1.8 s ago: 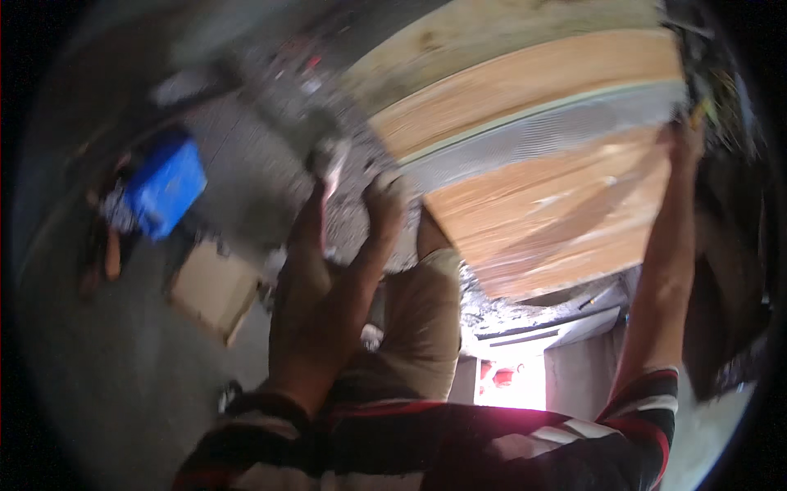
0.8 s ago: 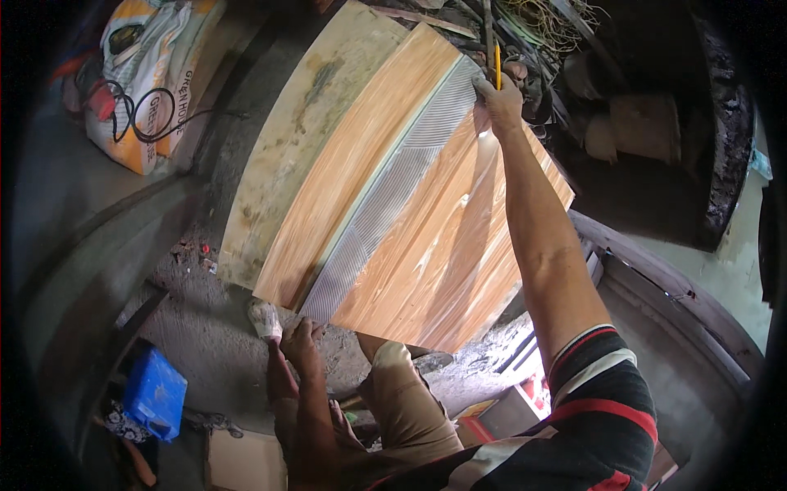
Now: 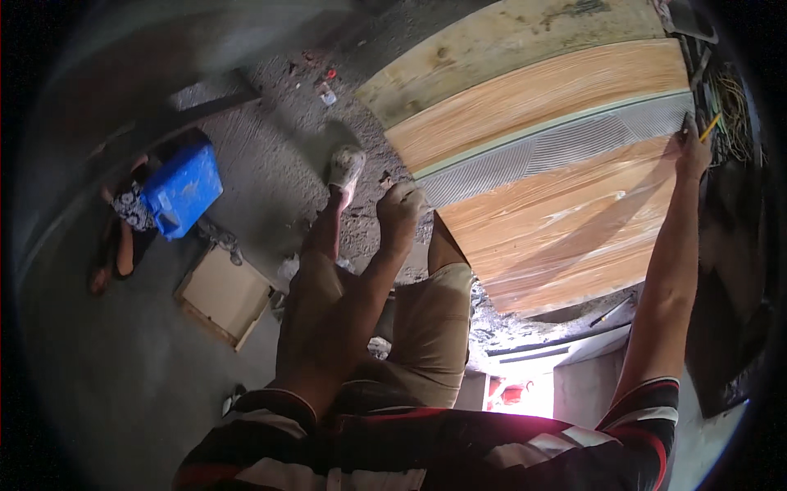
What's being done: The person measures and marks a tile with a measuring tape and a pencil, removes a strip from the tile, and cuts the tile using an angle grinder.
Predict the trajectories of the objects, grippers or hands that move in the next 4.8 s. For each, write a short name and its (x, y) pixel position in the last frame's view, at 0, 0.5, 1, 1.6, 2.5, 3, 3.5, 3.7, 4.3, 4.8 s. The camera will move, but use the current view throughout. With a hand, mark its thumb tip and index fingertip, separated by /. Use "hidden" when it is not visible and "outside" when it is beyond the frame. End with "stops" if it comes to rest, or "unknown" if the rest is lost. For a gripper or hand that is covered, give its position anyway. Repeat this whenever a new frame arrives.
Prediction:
yellow pencil: (710, 128) (712, 125) (715, 129) (644, 135) (459, 164) (486, 150) (649, 112) (686, 108) (708, 99) (710, 98)
left hand: (425, 191)/(426, 187) (432, 193)/(434, 191) (430, 191)/(432, 188) (520, 219)/(517, 178) (477, 194)/(491, 184) (505, 212)/(509, 177) (509, 218)/(507, 170) stops
right hand: (692, 119)/(697, 116) (694, 116)/(696, 114) (696, 118)/(698, 115) (644, 158)/(647, 134) (436, 176)/(439, 169) (476, 158)/(479, 150) (638, 104)/(638, 106) (675, 99)/(676, 96) (719, 102)/(720, 104) (716, 103)/(716, 101)

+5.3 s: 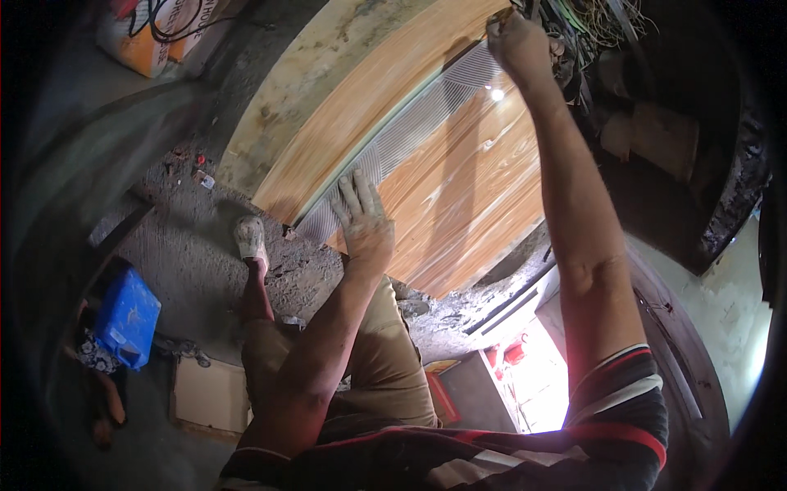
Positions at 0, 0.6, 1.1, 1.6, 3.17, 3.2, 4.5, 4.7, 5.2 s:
grey ribbed tile strip: (398, 136) (413, 119) (461, 207) (416, 380) (193, 419) (182, 399) (105, 200) stops
yellow pencil: (503, 23) (470, 173) (480, 237) (428, 404) (360, 406) (363, 403) (323, 390) (324, 384) (334, 379)
left hand: (383, 218)/(361, 182) (356, 203)/(342, 171) (380, 331)/(365, 287) (172, 344)/(160, 323) (176, 430)/(145, 417) (164, 408)/(134, 393) (68, 184)/(70, 179) (66, 183)/(70, 178) (75, 191)/(79, 188)
right hand: (486, 17)/(494, 21) (460, 169)/(449, 180) (457, 231)/(449, 228) (411, 410)/(418, 399) (349, 411)/(358, 401) (354, 408)/(363, 400) (314, 394)/(323, 387) (313, 389)/(322, 379) (323, 384)/(333, 379)

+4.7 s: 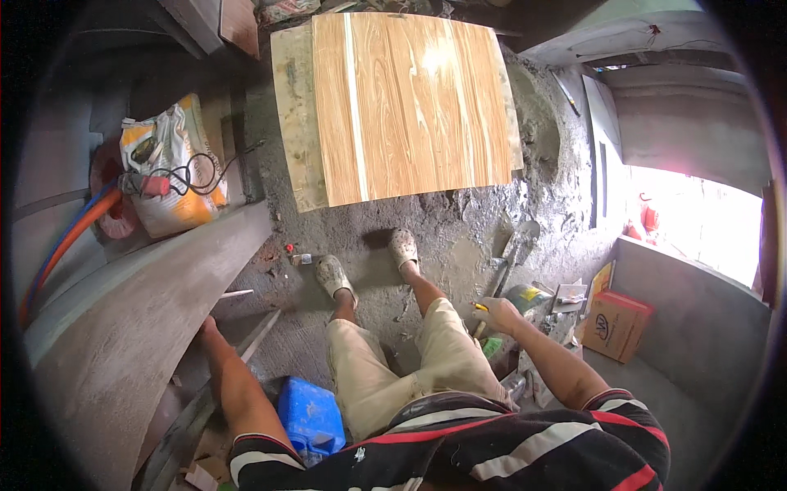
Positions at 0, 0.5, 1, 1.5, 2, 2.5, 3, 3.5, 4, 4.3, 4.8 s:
yellow pencil: (481, 307) (486, 298) (512, 261) (513, 245) (517, 268) (521, 271) (533, 210) (520, 163) (507, 124) (503, 122) (502, 153)
large wood-grain tile: (413, 104) (413, 104) (413, 104) (413, 104) (413, 104) (413, 104) (413, 104) (404, 100) (402, 106) (396, 106) (391, 111)
left hand: (194, 297)/(195, 297) (205, 297)/(207, 298) (341, 352)/(322, 341) (306, 364)/(290, 358) (315, 369)/(299, 360) (322, 351)/(302, 341) (300, 228)/(297, 227) (304, 125)/(295, 134) (320, 123)/(299, 134) (326, 115)/(303, 128) (323, 121)/(296, 132)
right hand: (474, 316)/(478, 306) (481, 308)/(487, 300) (508, 273)/(514, 264) (513, 253)/(509, 245) (514, 278)/(516, 270) (523, 277)/(522, 275) (526, 213)/(524, 218) (510, 130)/(509, 138) (498, 122)/(497, 130) (499, 121)/(497, 129) (521, 147)/(520, 151)

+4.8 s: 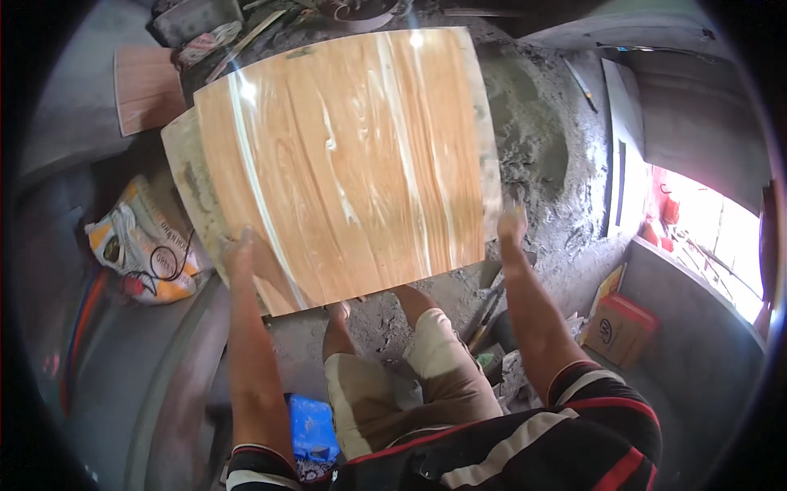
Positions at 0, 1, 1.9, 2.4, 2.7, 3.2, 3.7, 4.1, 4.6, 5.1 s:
yellow pencil: (492, 207) (483, 272) (445, 195) (437, 200) stops
large wood-grain tile: (344, 166) (348, 159) (366, 151) stops
left hand: (254, 218)/(235, 227) (256, 228)/(245, 229) (314, 383)/(298, 374) (267, 390)/(259, 381) (264, 394)/(258, 387) (294, 413)/(290, 409) (252, 385)/(244, 381) (362, 383)/(355, 381) (479, 401)/(478, 389) (482, 395)/(489, 383)
right hand: (516, 203)/(515, 204) (489, 252)/(494, 253) (450, 197)/(463, 179) (468, 339)/(477, 324) (467, 361)/(473, 350) (480, 367)/(484, 355) (433, 436)/(437, 429) (399, 447)/(398, 443) (380, 459)/(375, 454) (393, 476)/(390, 472)

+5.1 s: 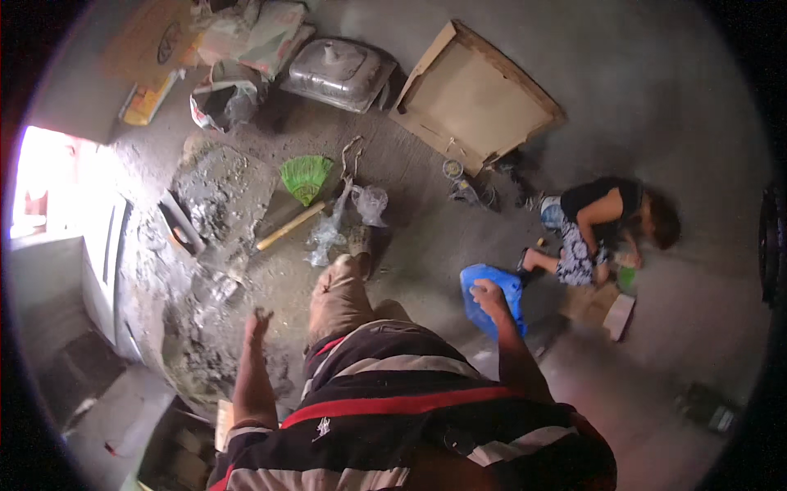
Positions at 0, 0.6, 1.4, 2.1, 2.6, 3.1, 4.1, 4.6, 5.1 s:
corded angle grinder: (460, 182) (460, 182) (463, 183) (468, 190) (413, 178) (343, 345) outside outside outside
left hand: (273, 314)/(263, 309) (346, 252)/(323, 246) (419, 267)/(381, 257) (400, 253)/(366, 250) (423, 219)/(409, 195) (376, 372)/(355, 337) outside outside outside
right hand: (470, 289)/(473, 282) (494, 242)/(499, 234) (464, 195)/(472, 178) (476, 203)/(477, 194) (454, 208)/(435, 198) (395, 315)/(382, 317) (368, 484)/(364, 476) outside (236, 471)/(240, 472)

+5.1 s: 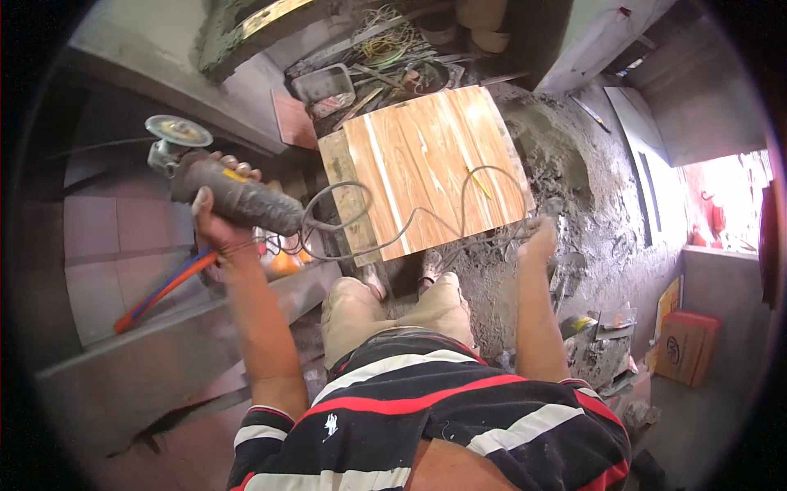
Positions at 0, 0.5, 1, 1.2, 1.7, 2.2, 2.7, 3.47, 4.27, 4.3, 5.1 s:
corded angle grinder: (228, 190) (238, 145) (360, 154) (395, 150) (399, 113) (428, 121) (429, 127) (423, 131) stops
left hand: (204, 195)/(220, 154) (229, 143)/(242, 129) (356, 147)/(367, 143) (395, 152)/(408, 151) (401, 130)/(405, 136) (300, 202)/(301, 203) (309, 212)/(302, 207) (316, 198)/(314, 195) (389, 204)/(401, 207) (384, 203)/(393, 204) outside
right hand: (547, 217)/(540, 221) (674, 270)/(669, 265) (544, 207)/(537, 202) (462, 175)/(462, 172) (401, 144)/(414, 145) (423, 147)/(440, 146) (423, 153)/(445, 149) (465, 183)/(469, 190) (504, 90)/(488, 71) (533, 88)/(521, 69) (574, 62)/(579, 63)

